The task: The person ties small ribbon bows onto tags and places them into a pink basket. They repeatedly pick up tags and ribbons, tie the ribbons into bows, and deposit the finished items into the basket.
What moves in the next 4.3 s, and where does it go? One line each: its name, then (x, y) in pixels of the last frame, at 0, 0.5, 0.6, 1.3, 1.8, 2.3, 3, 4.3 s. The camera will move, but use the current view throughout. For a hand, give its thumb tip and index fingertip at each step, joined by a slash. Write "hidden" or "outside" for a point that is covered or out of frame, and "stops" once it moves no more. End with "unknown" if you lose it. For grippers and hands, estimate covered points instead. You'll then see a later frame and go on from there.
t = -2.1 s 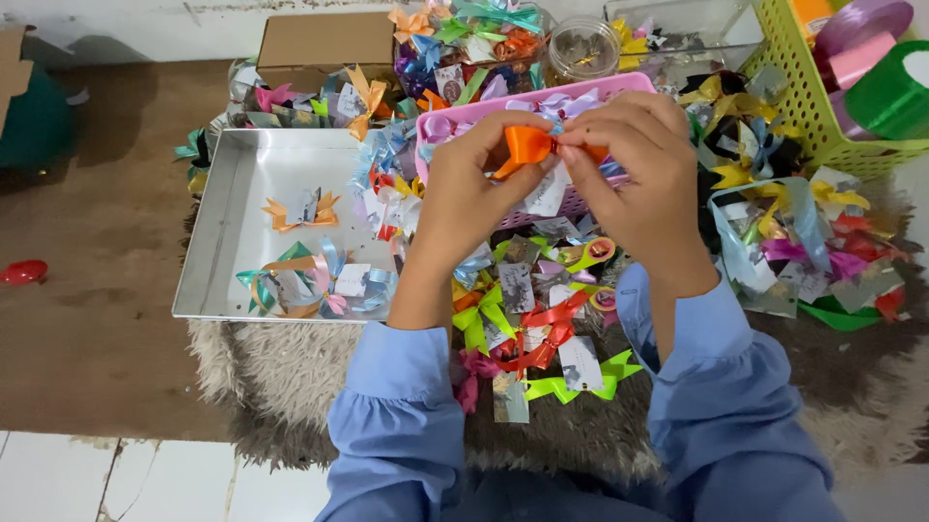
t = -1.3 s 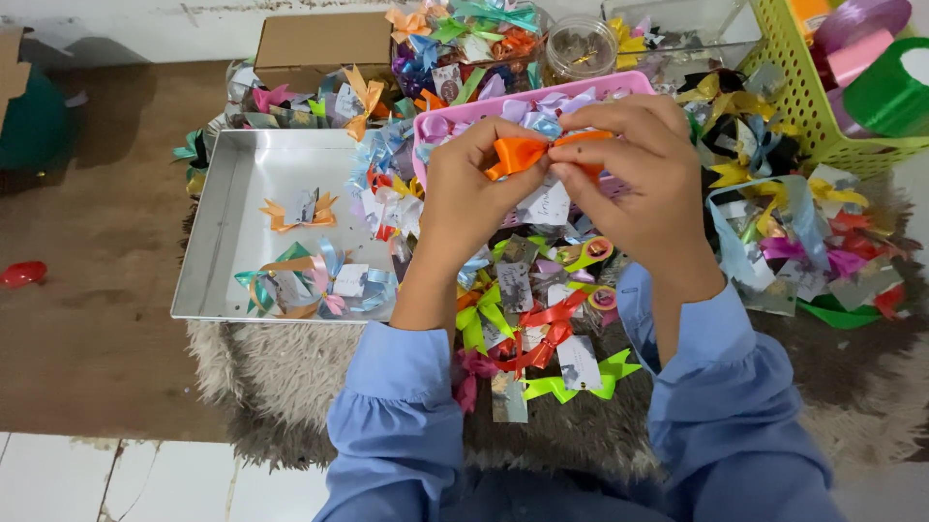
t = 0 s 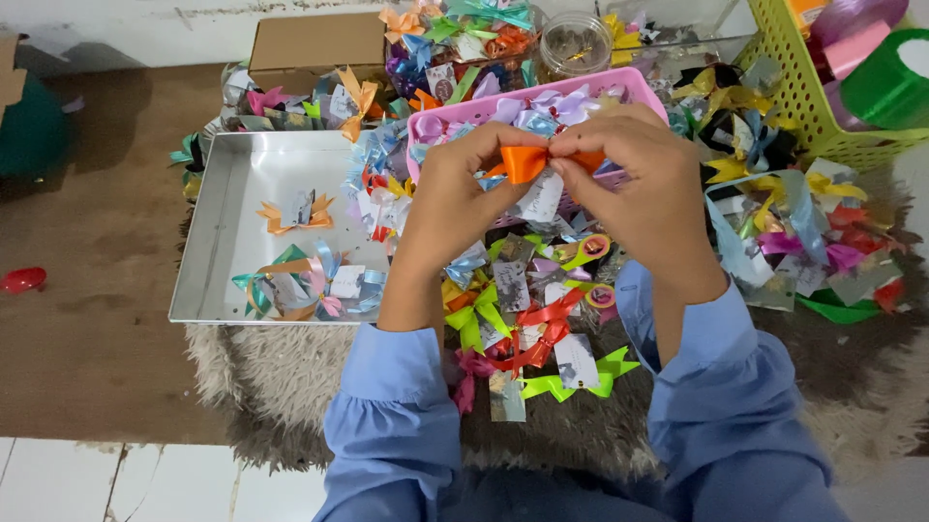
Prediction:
orange ribbon bow with tag: (549, 158) (541, 154) (539, 156) (545, 168) (559, 181) (560, 185) (531, 129) (510, 116)
left hand: (538, 174)/(546, 143) (535, 163)/(536, 143) (535, 170)/(534, 146) (544, 166)/(545, 135) (500, 162)/(554, 171) (500, 209)/(558, 171) (538, 152)/(525, 112) (384, 154)/(370, 151)
right hand: (555, 156)/(555, 146) (553, 149)/(548, 146) (554, 153)/(547, 140) (565, 142)/(564, 144) (576, 178)/(579, 167) (578, 183)/(580, 166) (556, 146)/(565, 103) (428, 321)/(421, 272)

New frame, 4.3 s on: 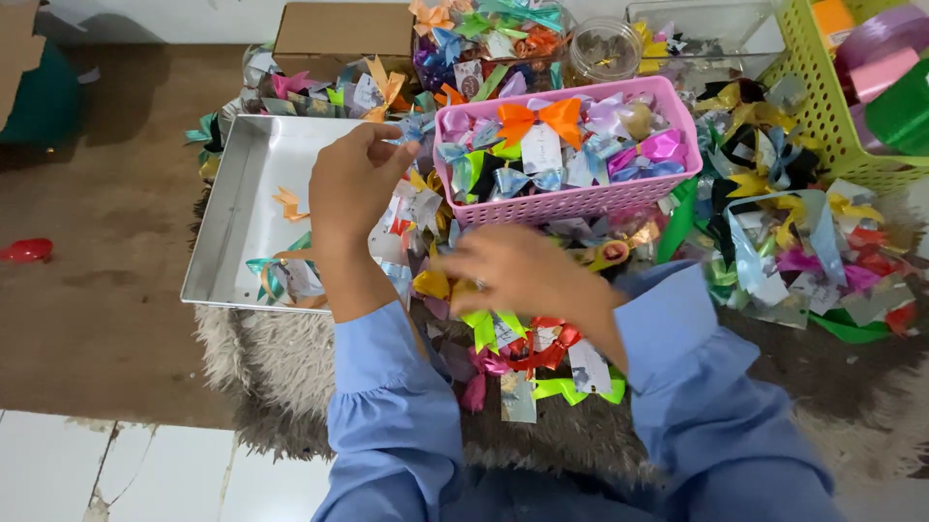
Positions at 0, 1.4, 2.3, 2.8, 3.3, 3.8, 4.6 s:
orange ribbon bow with tag: hidden hidden (551, 188) (552, 146) (558, 218) (540, 271) (540, 271)
light blue ribbon bow with tag: hidden hidden (607, 153) (627, 132) (618, 135) (611, 166) (622, 188)
left hand: (413, 146)/(398, 142) (445, 150)/(437, 142) (553, 179)/(555, 136) (547, 162)/(531, 111) (561, 212)/(556, 131) (587, 191)/(584, 131) (609, 202)/(606, 204)
right hand: (448, 316)/(441, 266) (482, 290)/(463, 253) (588, 198)/(608, 125) (619, 153)/(654, 113) (627, 165)/(648, 119) (619, 209)/(664, 131) (640, 200)/(622, 219)

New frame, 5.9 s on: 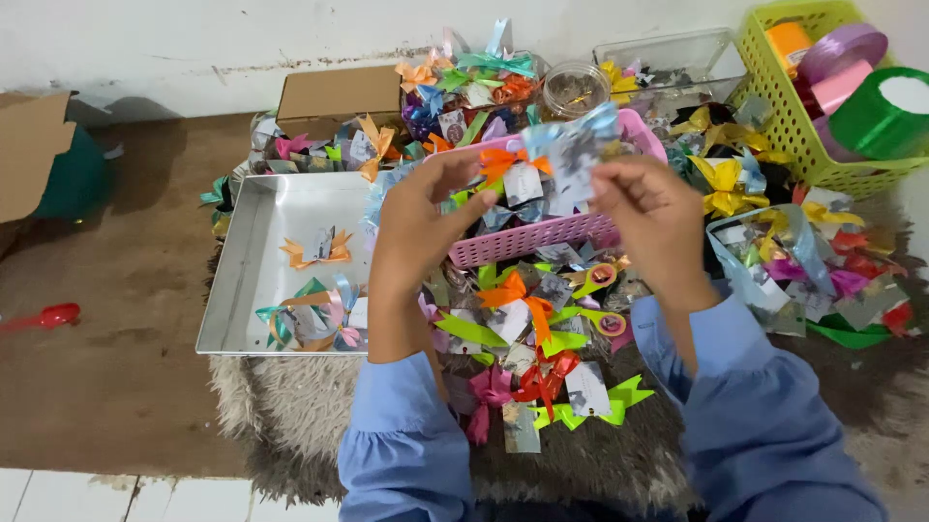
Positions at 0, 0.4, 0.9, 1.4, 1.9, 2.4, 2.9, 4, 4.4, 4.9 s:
orange ribbon bow with tag: (518, 300) (518, 300) (518, 300) (534, 312) (539, 314) (469, 177) (469, 185) (499, 202) stops
light blue ribbon bow with tag: (572, 145) (591, 161) stops
pink plastic basket: (547, 186) (547, 186) (547, 186) (547, 186) (547, 186) (547, 186) (548, 188) (545, 192) (549, 193) (573, 175)
left hand: (500, 196)/(479, 157) (485, 223)/(479, 210) (515, 267)/(523, 256) (517, 299)/(520, 279) (535, 303)/(536, 286) (453, 175)/(449, 160) (537, 217)/(503, 193) (412, 222)/(390, 193) (423, 256)/(395, 225) (409, 245)/(397, 218)
right hand: (596, 183)/(596, 174) (607, 169)/(610, 165) (553, 218)/(563, 202) (608, 184)/(600, 187) (583, 195)/(577, 206) (593, 188)/(577, 207) (552, 212)/(575, 151) (531, 236)/(542, 185) (517, 250)/(515, 213) (546, 206)/(553, 201)

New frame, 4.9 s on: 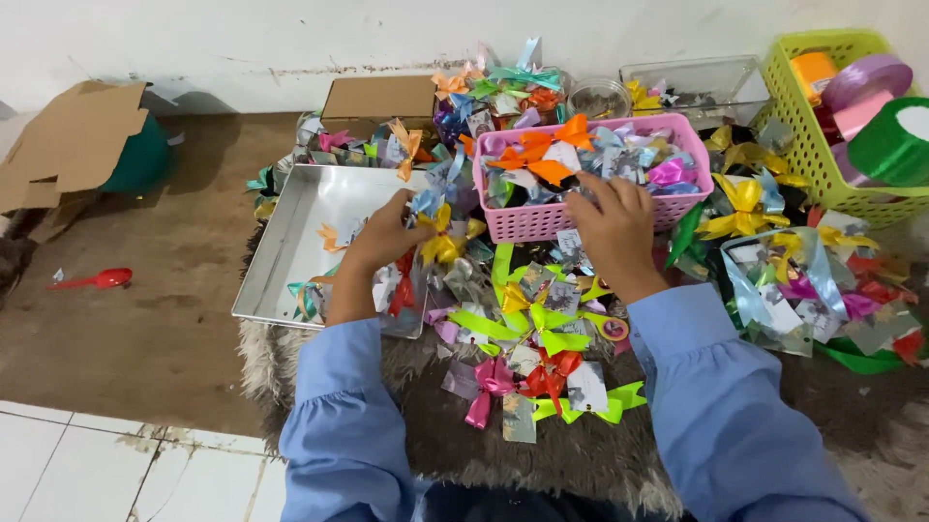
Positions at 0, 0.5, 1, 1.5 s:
yellow ribbon bow with tag: (444, 235) (538, 235) (564, 207) (551, 182)
pale blue satin bow: (436, 197) (522, 189) (537, 262) (537, 262)
left hand: (432, 233)/(423, 209) (534, 221)/(528, 192) (561, 236)/(547, 186) (534, 194)/(531, 193)
right hand: (563, 205)/(570, 201) (540, 236)/(542, 219) (571, 214)/(574, 187) (580, 202)/(588, 184)

